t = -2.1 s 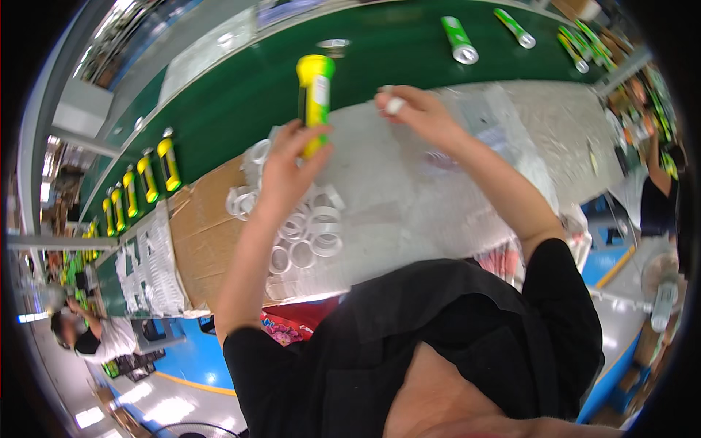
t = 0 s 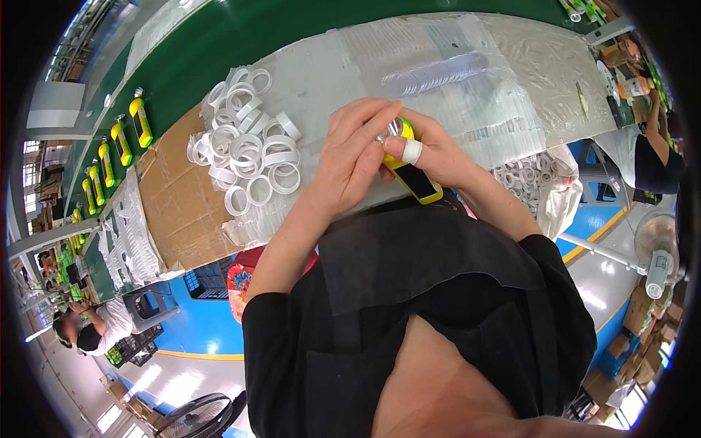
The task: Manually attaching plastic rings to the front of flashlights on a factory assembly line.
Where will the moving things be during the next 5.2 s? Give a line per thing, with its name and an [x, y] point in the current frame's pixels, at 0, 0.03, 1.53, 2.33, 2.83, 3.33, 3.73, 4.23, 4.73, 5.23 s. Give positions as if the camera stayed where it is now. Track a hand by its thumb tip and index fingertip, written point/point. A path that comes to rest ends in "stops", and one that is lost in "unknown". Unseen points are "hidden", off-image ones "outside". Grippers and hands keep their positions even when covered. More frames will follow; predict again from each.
yellow-green flashlight: [413, 170] [412, 170] [361, 116] [384, 114] [386, 114] [387, 116] [406, 97] [336, 6] outside outside
yellow-green flashlight: [140, 120] [140, 120] [140, 120] [140, 120] [140, 120] [140, 120] [140, 120] [140, 120] [172, 61] [399, 129]
white plastic ring: hidden hidden [326, 80] [396, 83] [399, 71] [401, 73] [427, 86] outside outside outside
left hand: [380, 142]/[395, 109] [378, 143]/[394, 110] [340, 115]/[335, 84] [407, 109]/[392, 78] [412, 100]/[398, 71] [415, 102]/[400, 71] [410, 145]/[391, 39] [301, 23]/outside [192, 62]/[169, 55] [342, 62]/[339, 25]
right hand: [384, 135]/[370, 126] [382, 136]/[368, 128] [336, 91]/[328, 63] [406, 101]/[402, 67] [408, 100]/[416, 48] [409, 91]/[405, 48] [422, 106]/[423, 58] outside outside [396, 100]/[367, 88]

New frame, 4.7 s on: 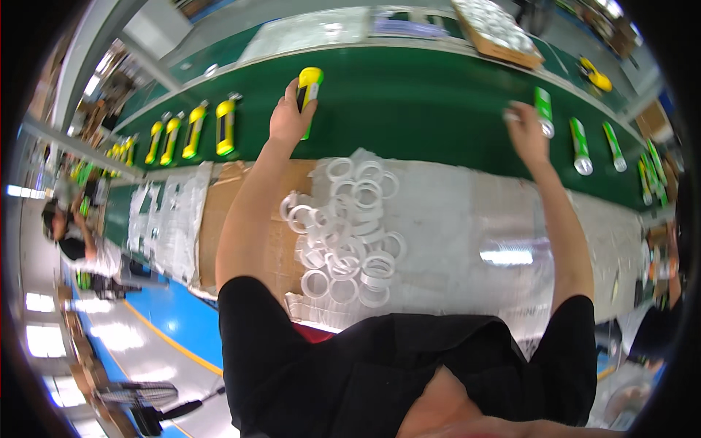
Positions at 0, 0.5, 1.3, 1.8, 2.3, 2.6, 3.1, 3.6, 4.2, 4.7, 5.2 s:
yellow-green flashlight: [308, 101] [499, 327] [511, 342] [498, 347] [469, 338] [479, 303] [486, 305] [493, 313] [490, 299] stops
white plastic ring: hidden hidden hidden hidden hidden hidden [473, 241] [493, 246] [505, 233] [505, 246] [505, 248]
left hand: [316, 103]/[296, 79] [481, 241]/[489, 196] [486, 247]/[490, 216] [479, 297]/[498, 272] [449, 289]/[461, 257] [392, 242]/[407, 214] [462, 264]/[471, 244] [476, 279]/[493, 253] [500, 274]/[507, 250] [501, 278]/[507, 255] [499, 272]/[507, 248]
right hand: [506, 115]/[511, 106] [498, 286]/[478, 255] [524, 287]/[510, 265] [492, 298]/[479, 277] [466, 280]/[456, 258] [467, 244]/[467, 221] [464, 247]/[461, 220] [495, 263]/[507, 232] [504, 254]/[530, 232] [498, 273]/[517, 239] [500, 271]/[523, 234]

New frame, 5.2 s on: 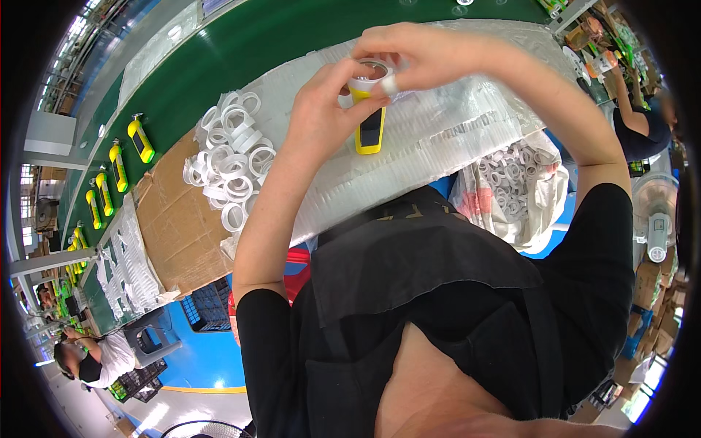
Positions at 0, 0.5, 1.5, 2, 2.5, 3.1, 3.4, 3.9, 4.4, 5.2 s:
yellow-green flashlight: [370, 120] [385, 110] [304, 23] outside outside stops
yellow-green flashlight: [140, 140] [140, 140] [140, 140] [141, 130] [289, 29] [394, 149] [411, 132] [413, 134] [416, 135] [326, 91]
white plastic ring: [370, 79] [438, 74] [318, 3] outside outside stops
left hand: [379, 101]/[366, 74] [400, 186]/[388, 68] [307, 53]/[296, 31] [170, 125]/[152, 116] [306, 81]/[306, 50] [358, 105]/[378, 105] [378, 97]/[370, 70] [378, 107]/[365, 80] [377, 111]/[384, 86] [256, 111]/[262, 89]
right hand: [364, 89]/[377, 56] [440, 114]/[407, 38] [307, 10]/[319, 1] outside [300, 29]/[299, 38] [363, 133]/[349, 129] [398, 102]/[379, 95] unknown

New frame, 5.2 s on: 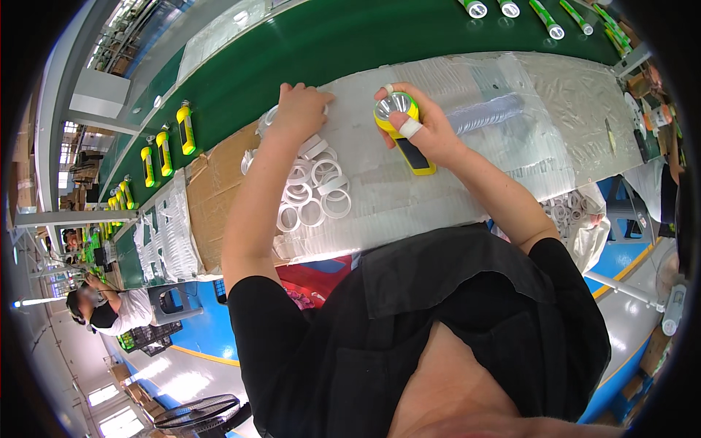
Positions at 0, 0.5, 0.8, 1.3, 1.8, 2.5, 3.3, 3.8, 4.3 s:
yellow-green flashlight: [407, 136] [413, 134] [418, 141] [433, 148] [434, 151] [432, 152] [430, 198] [384, 6] outside
yellow-green flashlight: [185, 129] [185, 129] [185, 129] [185, 129] [185, 129] [185, 129] [185, 129] [185, 129] [258, 45]
white plastic ring: hidden [385, 95] [393, 101] [438, 105] [439, 100] [436, 101] [491, 168] outside [471, 6]
left hand: [323, 113]/[331, 91] [387, 120]/[379, 99] [395, 130]/[394, 102] [447, 132]/[435, 100] [452, 125]/[435, 96] [446, 126]/[429, 100] [431, 247]/[453, 163] [280, 59]/[259, 37] [264, 73]/[254, 54]
right hand: [388, 115]/[379, 98] [389, 111]/[378, 92] [400, 109]/[389, 72] [453, 117]/[447, 92] [434, 117]/[455, 82] [433, 103]/[444, 71] [471, 188]/[446, 139] outside [398, 18]/[395, 17]

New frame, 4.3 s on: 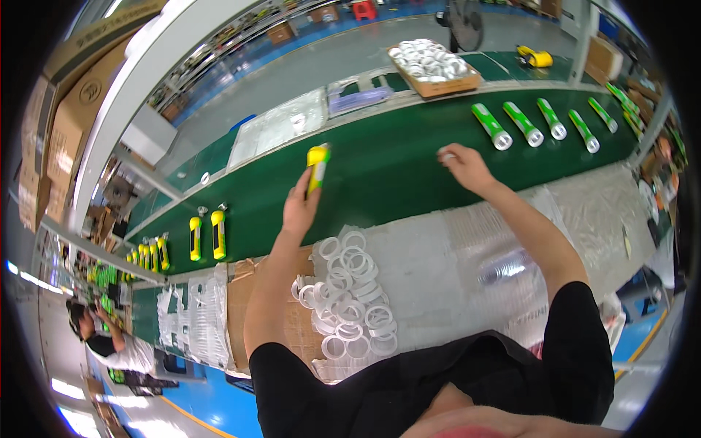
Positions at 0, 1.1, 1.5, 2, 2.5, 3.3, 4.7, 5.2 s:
yellow-green flashlight: [315, 172] [494, 362] [516, 341] [511, 345] [452, 343] [438, 292] [458, 299] [460, 306]
white plastic ring: hidden hidden hidden hidden hidden [375, 233] [464, 249] [470, 267]
left hand: [315, 194]/[307, 172] [481, 339]/[490, 308] [483, 272]/[484, 250] [481, 299]/[486, 272] [437, 301]/[447, 281] [374, 251]/[367, 244] [471, 276]/[460, 255] [476, 277]/[467, 257]
right hand: [443, 154]/[440, 151] [467, 330]/[453, 313] [513, 290]/[496, 277] [497, 302]/[482, 289] [438, 299]/[424, 289] [417, 262]/[413, 243] [466, 263]/[480, 227] [468, 279]/[477, 240]

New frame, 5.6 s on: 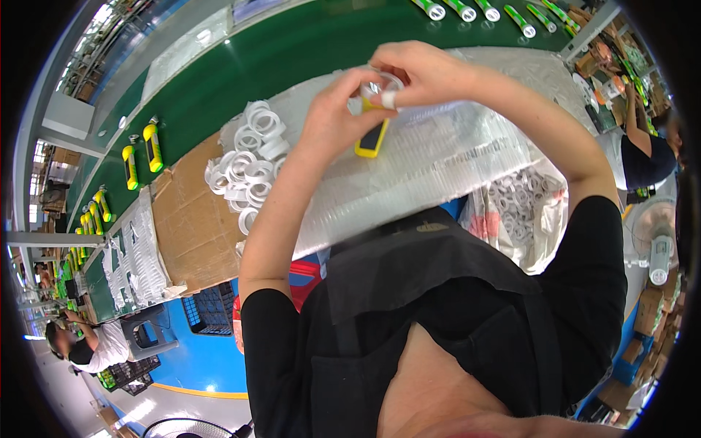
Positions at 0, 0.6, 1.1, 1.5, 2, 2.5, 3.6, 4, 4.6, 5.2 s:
yellow-green flashlight: [372, 128] [325, 61] [393, 4] [418, 12] stops
yellow-green flashlight: [152, 147] [152, 147] [157, 147] [234, 64] [428, 142] [432, 168] [452, 158] [421, 162] [347, 116] [375, 109]
white plastic ring: [380, 92] [344, 40] [397, 24] [422, 20] stops
left hand: [390, 114]/[378, 74] [329, 93]/[321, 73] [170, 155]/[155, 145] [233, 89]/[224, 72] [350, 60]/[364, 52] [383, 117]/[400, 121] [407, 128]/[400, 98] [386, 137]/[399, 122] [290, 130]/[276, 117] [334, 130]/[326, 127]
right hand: [382, 99]/[383, 75] [337, 40]/[336, 40] [398, 21]/[411, 14] [321, 53]/[318, 56] [377, 107]/[363, 117] [387, 145]/[369, 135] [430, 126]/[410, 123] [392, 139]/[378, 137] [335, 105]/[325, 93] [363, 93]/[351, 82]

